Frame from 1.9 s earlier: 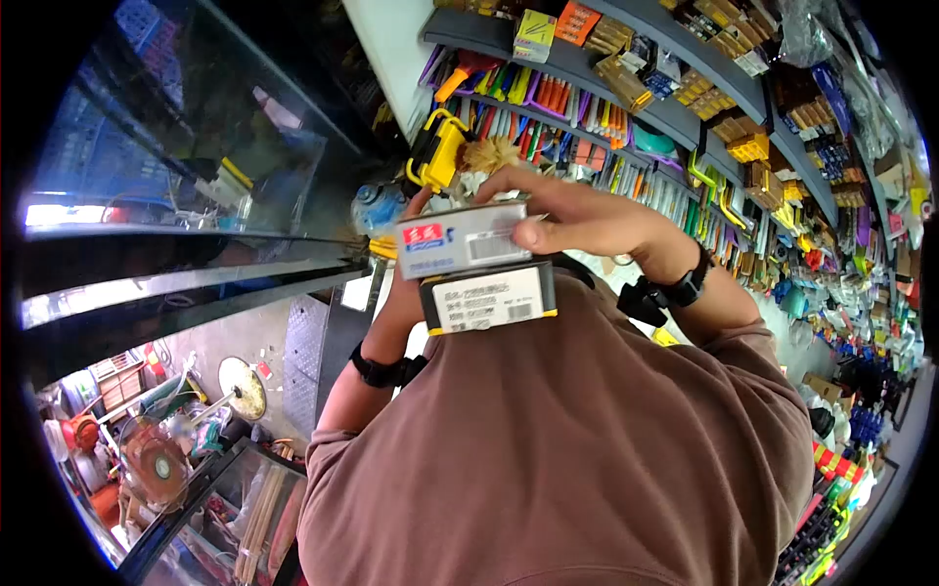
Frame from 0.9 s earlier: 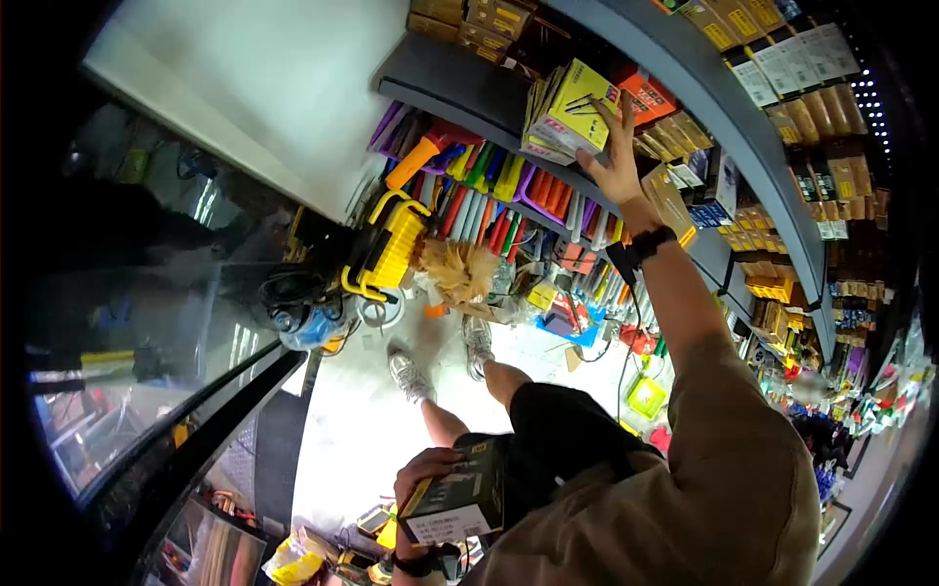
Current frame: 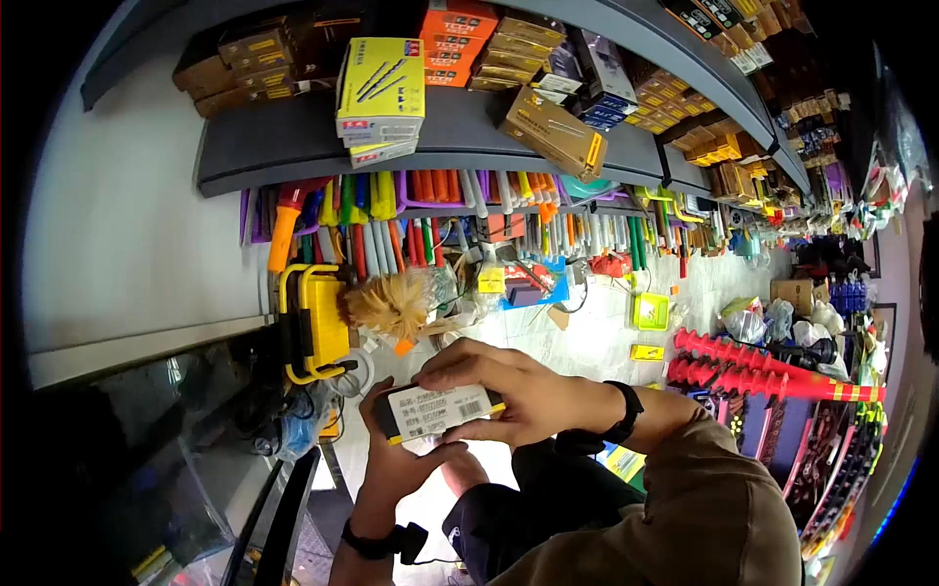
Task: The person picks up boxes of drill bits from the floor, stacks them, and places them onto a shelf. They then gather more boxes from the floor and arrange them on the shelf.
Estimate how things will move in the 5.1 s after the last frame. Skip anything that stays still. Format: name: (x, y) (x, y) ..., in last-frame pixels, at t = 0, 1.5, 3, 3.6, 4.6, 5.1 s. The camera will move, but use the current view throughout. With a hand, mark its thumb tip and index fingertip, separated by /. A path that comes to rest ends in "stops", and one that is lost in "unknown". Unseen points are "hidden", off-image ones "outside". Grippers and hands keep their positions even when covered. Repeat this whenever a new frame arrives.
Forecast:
black drill bit box with white label: (439, 409) (531, 309) hidden hidden hidden hidden
left hand: (460, 447)/(407, 389) (514, 307)/(489, 269) (449, 562)/(346, 575) outside outside outside
right hand: (456, 441)/(427, 384) (549, 180)/(559, 143) (529, 71)/(534, 64) (503, 536)/(493, 516) outside outside

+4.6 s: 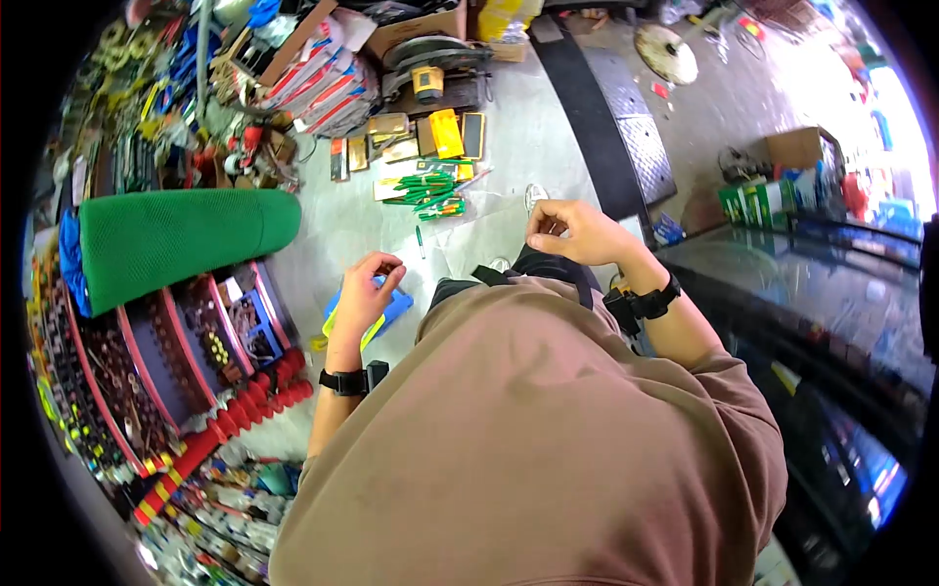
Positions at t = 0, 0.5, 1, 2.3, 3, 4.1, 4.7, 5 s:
brown hammer drill bit box: (387, 125) (387, 125) (387, 125) (388, 125) (385, 128) (342, 137) (223, 63) (290, 86)
stacked yellow and black drill bit boxes: hidden hidden hidden (385, 135) (388, 139) (344, 122) (227, 89) (276, 161)
left hand: (401, 268)/(398, 263) (415, 172)/(407, 167) (320, 170)/(313, 167) (366, 120)/(370, 131) (372, 128)/(372, 138) (309, 144)/(329, 140) (230, 26)/(277, 35) (321, 16)/(350, 58)
right hand: (532, 240)/(536, 233) (541, 80)/(541, 78) (399, 70)/(399, 67) (400, 120)/(418, 123) (398, 117)/(417, 131) (356, 117)/(372, 104) (209, 81)/(251, 56) (256, 158)/(312, 71)

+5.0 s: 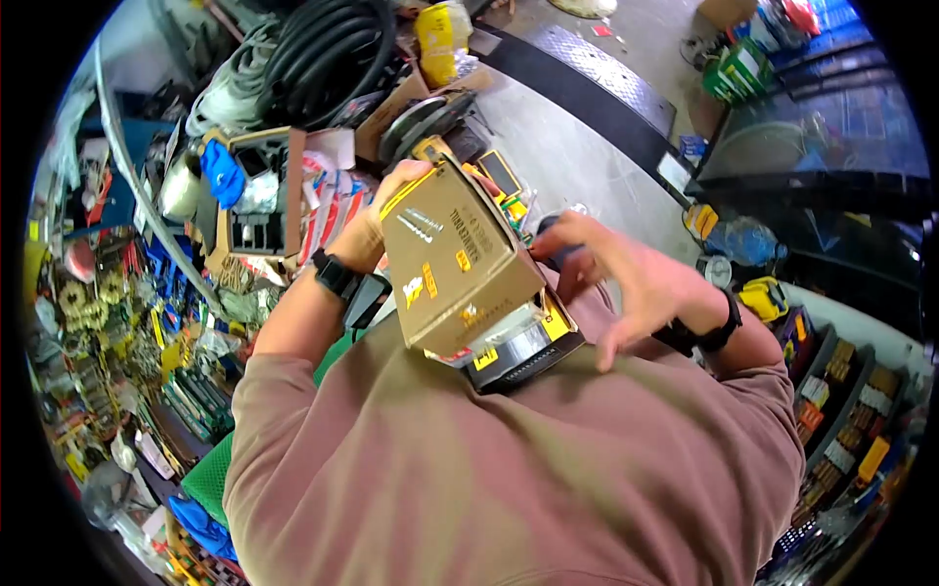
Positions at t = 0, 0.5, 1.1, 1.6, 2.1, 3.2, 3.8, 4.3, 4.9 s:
brown hammer drill bit box: (452, 256) (762, 196) (843, 122) (835, 49) (826, 65) (819, 336) (829, 351) (828, 393) (756, 479)
stacked yellow and black drill bit boxes: (516, 344) (743, 265) (718, 179) (712, 81) (728, 81) (772, 301) (793, 322) (799, 340) (742, 452)
left hand: (427, 152)/(495, 187) (718, 120)/(734, 167) (763, 104)/(759, 152) (777, 77)/(765, 111) (792, 105)/(784, 122) (824, 312)/(788, 326) (817, 358)/(794, 361) (800, 390)/(781, 390) (755, 455)/(736, 457)
right hand: (604, 372)/(538, 236) (788, 260)/(813, 189) (826, 186)/(839, 151) (839, 111)/(844, 112) (838, 122)/(821, 129) (822, 376)/(818, 329) (820, 395)/(816, 367) (838, 412)/(840, 427) (747, 520)/(765, 514)

